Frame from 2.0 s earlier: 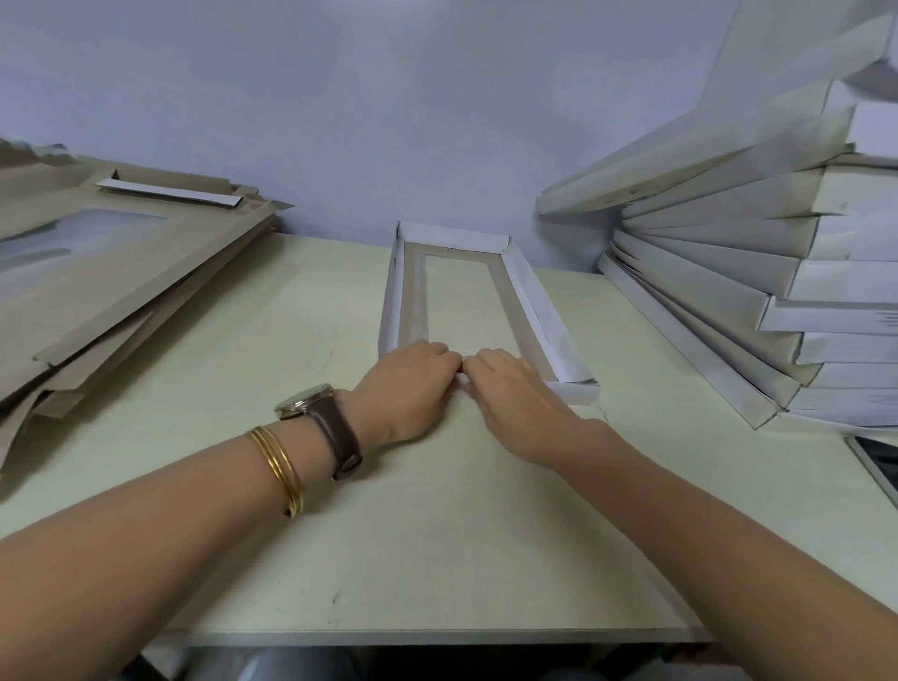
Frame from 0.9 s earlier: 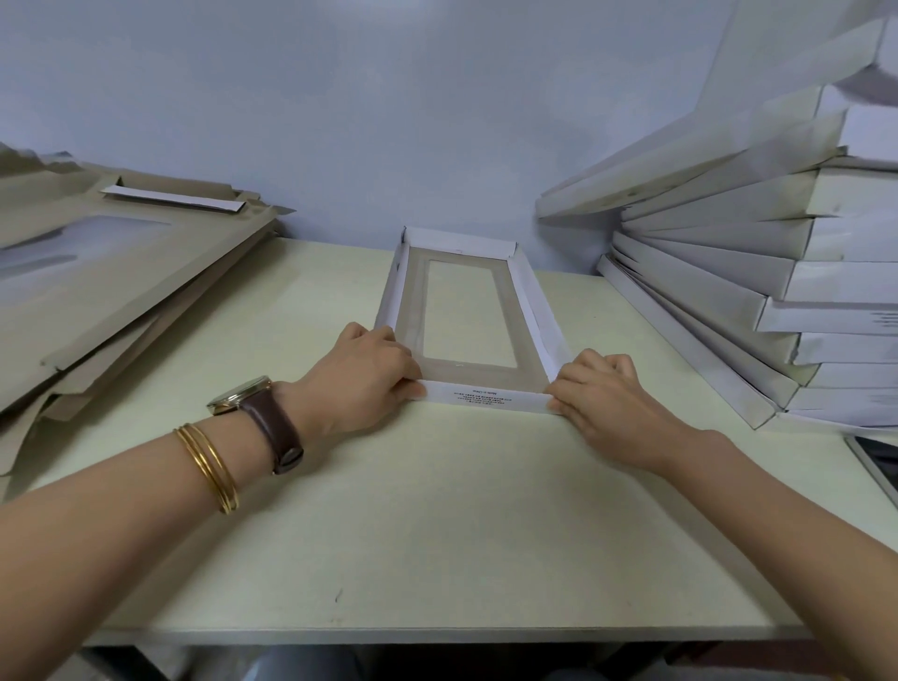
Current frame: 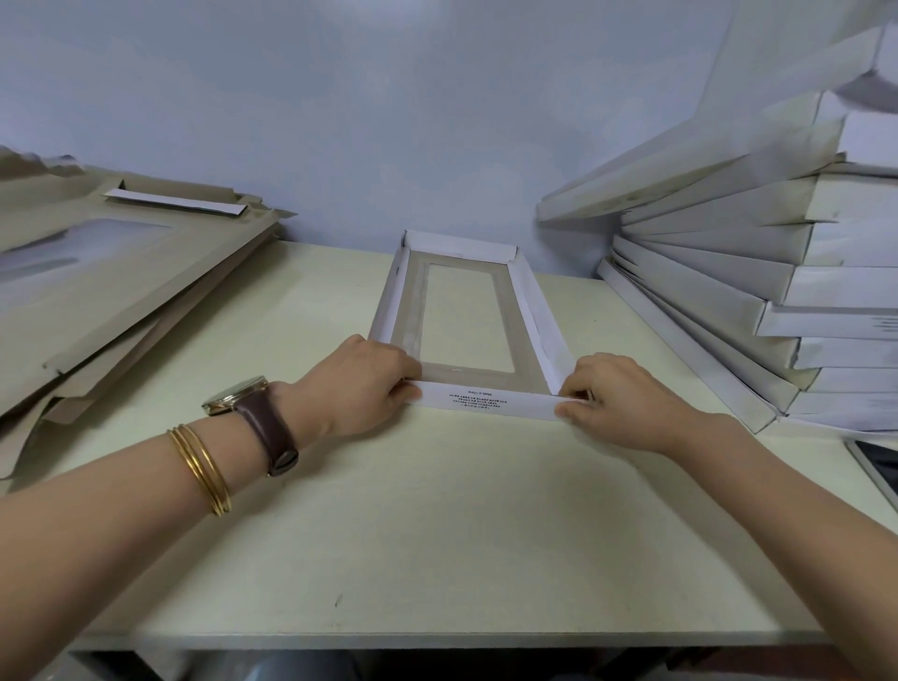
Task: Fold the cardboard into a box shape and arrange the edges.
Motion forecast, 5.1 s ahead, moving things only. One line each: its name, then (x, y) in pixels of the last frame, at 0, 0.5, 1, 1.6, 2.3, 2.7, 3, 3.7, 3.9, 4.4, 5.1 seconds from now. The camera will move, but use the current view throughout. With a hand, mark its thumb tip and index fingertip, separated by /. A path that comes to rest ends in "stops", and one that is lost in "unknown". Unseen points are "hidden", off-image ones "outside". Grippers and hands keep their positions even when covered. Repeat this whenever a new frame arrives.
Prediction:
left hand: (418, 377)/(402, 386) (425, 384)/(416, 389) (423, 384)/(408, 396) (424, 384)/(411, 393) (423, 384)/(412, 393) (425, 385)/(415, 391) (424, 383)/(414, 389) (375, 342)/(392, 339) (371, 364)/(378, 365) (392, 364)/(384, 358) (376, 367)/(372, 365)
right hand: (561, 402)/(576, 411) (582, 368)/(556, 372) (550, 377)/(553, 362) (553, 381)/(558, 362) (566, 374)/(560, 377) (575, 370)/(554, 378) (547, 378)/(555, 388) (532, 401)/(520, 403) stops

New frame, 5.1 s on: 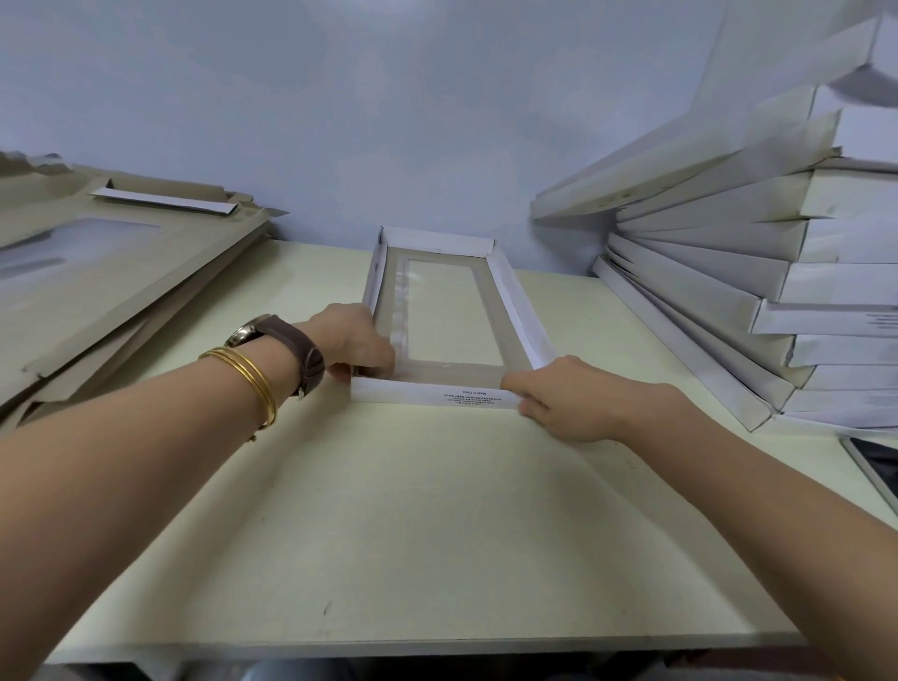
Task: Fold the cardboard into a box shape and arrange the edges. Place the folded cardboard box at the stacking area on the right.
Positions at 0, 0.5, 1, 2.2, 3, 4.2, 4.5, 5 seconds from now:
left hand: (368, 368)/(364, 366) (356, 375)/(366, 364) (353, 370)/(367, 379) (394, 390)/(360, 400) (401, 368)/(384, 367) unknown
right hand: (527, 397)/(514, 404) (525, 398)/(514, 405) (531, 391)/(519, 404) (545, 385)/(550, 404) (572, 390)/(586, 403) unknown

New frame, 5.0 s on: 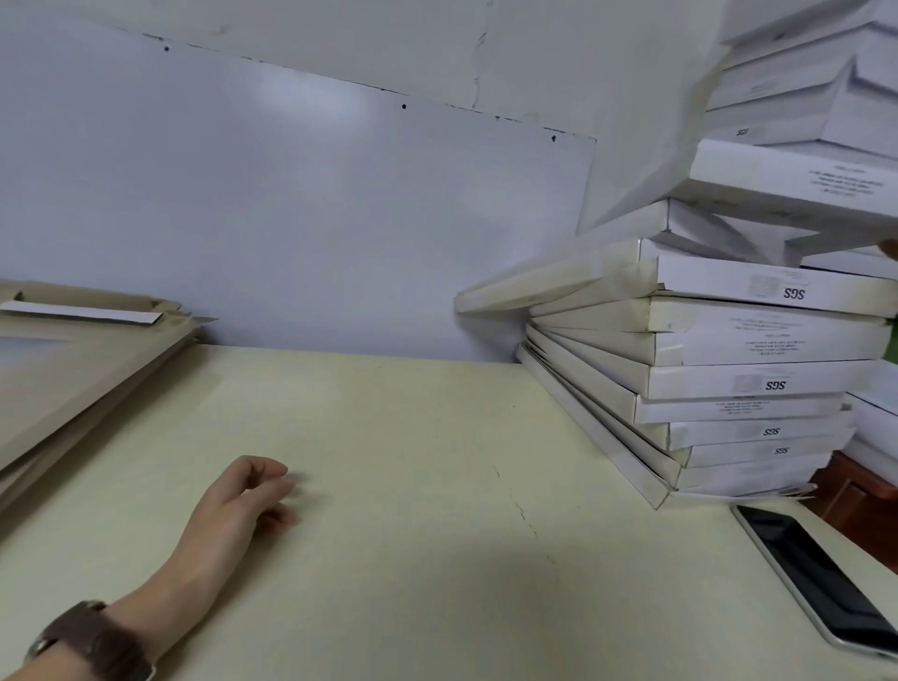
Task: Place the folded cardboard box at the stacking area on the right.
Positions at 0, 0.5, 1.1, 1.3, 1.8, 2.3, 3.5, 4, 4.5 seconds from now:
white cardboard box: (681, 225) (681, 225) (677, 224) (670, 226) (669, 226) (679, 216) (684, 220) (685, 205) (686, 188)
white cardboard box: (582, 275) (582, 275) (582, 275) (582, 275) (582, 275) (582, 275) (582, 275) (594, 266) (608, 255)

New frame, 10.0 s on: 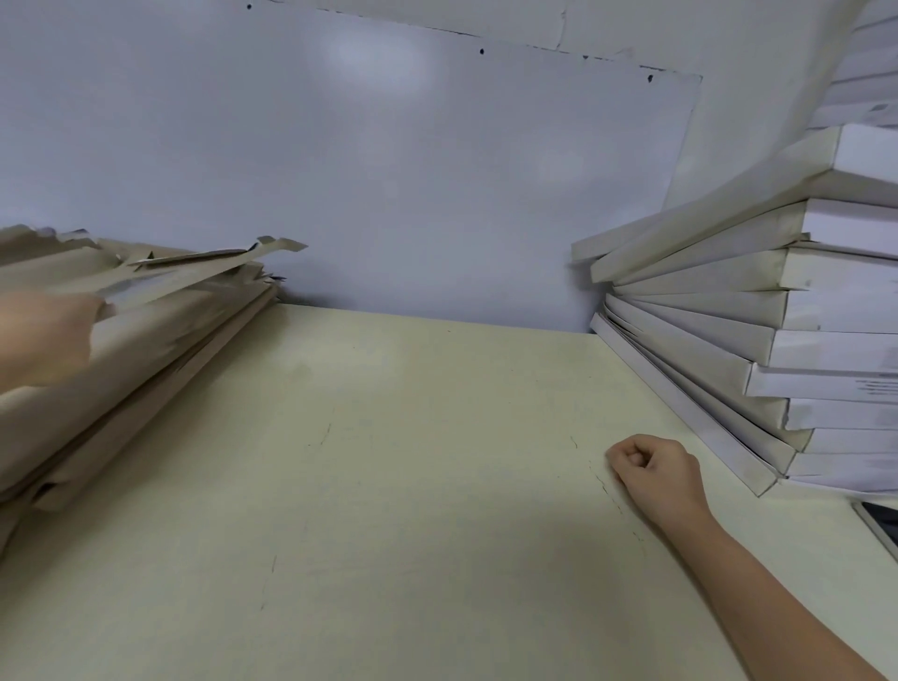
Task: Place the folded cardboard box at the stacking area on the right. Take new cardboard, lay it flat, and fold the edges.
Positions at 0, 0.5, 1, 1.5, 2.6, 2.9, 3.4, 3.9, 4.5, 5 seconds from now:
brown and white window cardboard sheet: hidden hidden (192, 292) (253, 331) (455, 412) (458, 414) (455, 419) (446, 404) (447, 399) (441, 396)
right hand: (617, 454)/(613, 469) (618, 454)/(614, 471) (618, 454)/(614, 470) (618, 455)/(615, 471) (602, 506)/(549, 462) (601, 521)/(552, 480) (580, 536)/(541, 481) (593, 494)/(546, 444) (594, 482)/(543, 453) (570, 497)/(567, 436)

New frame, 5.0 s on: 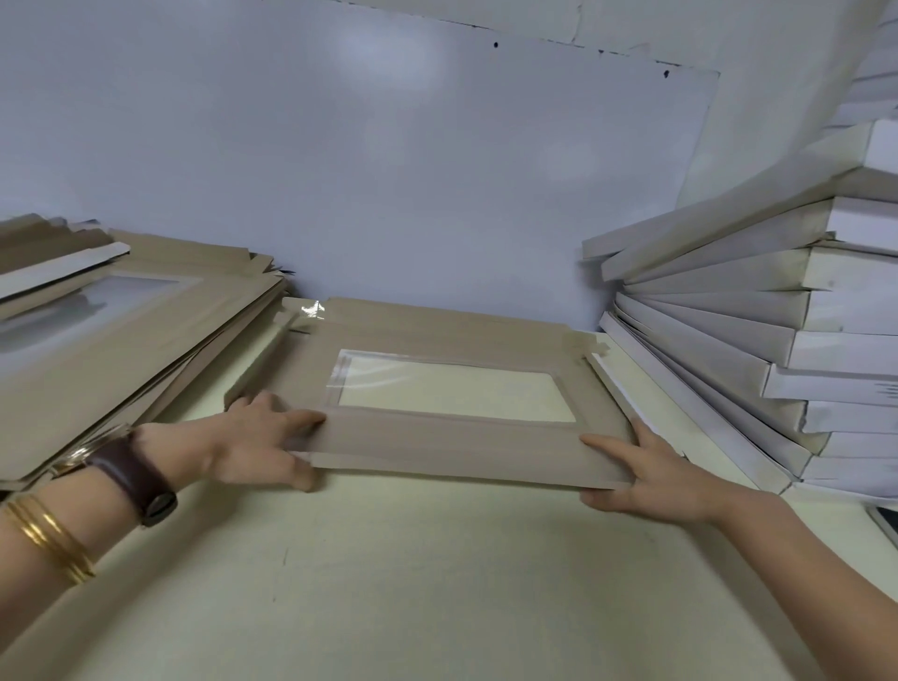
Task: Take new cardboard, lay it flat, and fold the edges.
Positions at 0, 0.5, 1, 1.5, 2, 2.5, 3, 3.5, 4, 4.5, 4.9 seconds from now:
brown and white window cardboard sheet: (452, 392) (448, 392) (445, 390) (443, 379) (443, 384) (442, 383) (442, 383) (445, 386) (445, 385) (447, 381) (448, 373)
left hand: (315, 482)/(327, 415) (313, 477)/(320, 410) (290, 434)/(279, 434) (272, 387)/(219, 389) (277, 397)/(241, 376) (369, 411)/(361, 418) (395, 413)/(394, 385) (339, 409)/(330, 372) (302, 401)/(293, 387) (307, 422)/(310, 365) (300, 405)/(298, 378)
right hand: (581, 496)/(577, 434) (575, 489)/(583, 427) (622, 456)/(623, 456) (609, 411)/(650, 420) (593, 424)/(636, 392) (500, 424)/(482, 397) (442, 428)/(466, 399) (580, 432)/(600, 411) (603, 430)/(614, 416) (602, 446)/(611, 381) (602, 438)/(628, 403)

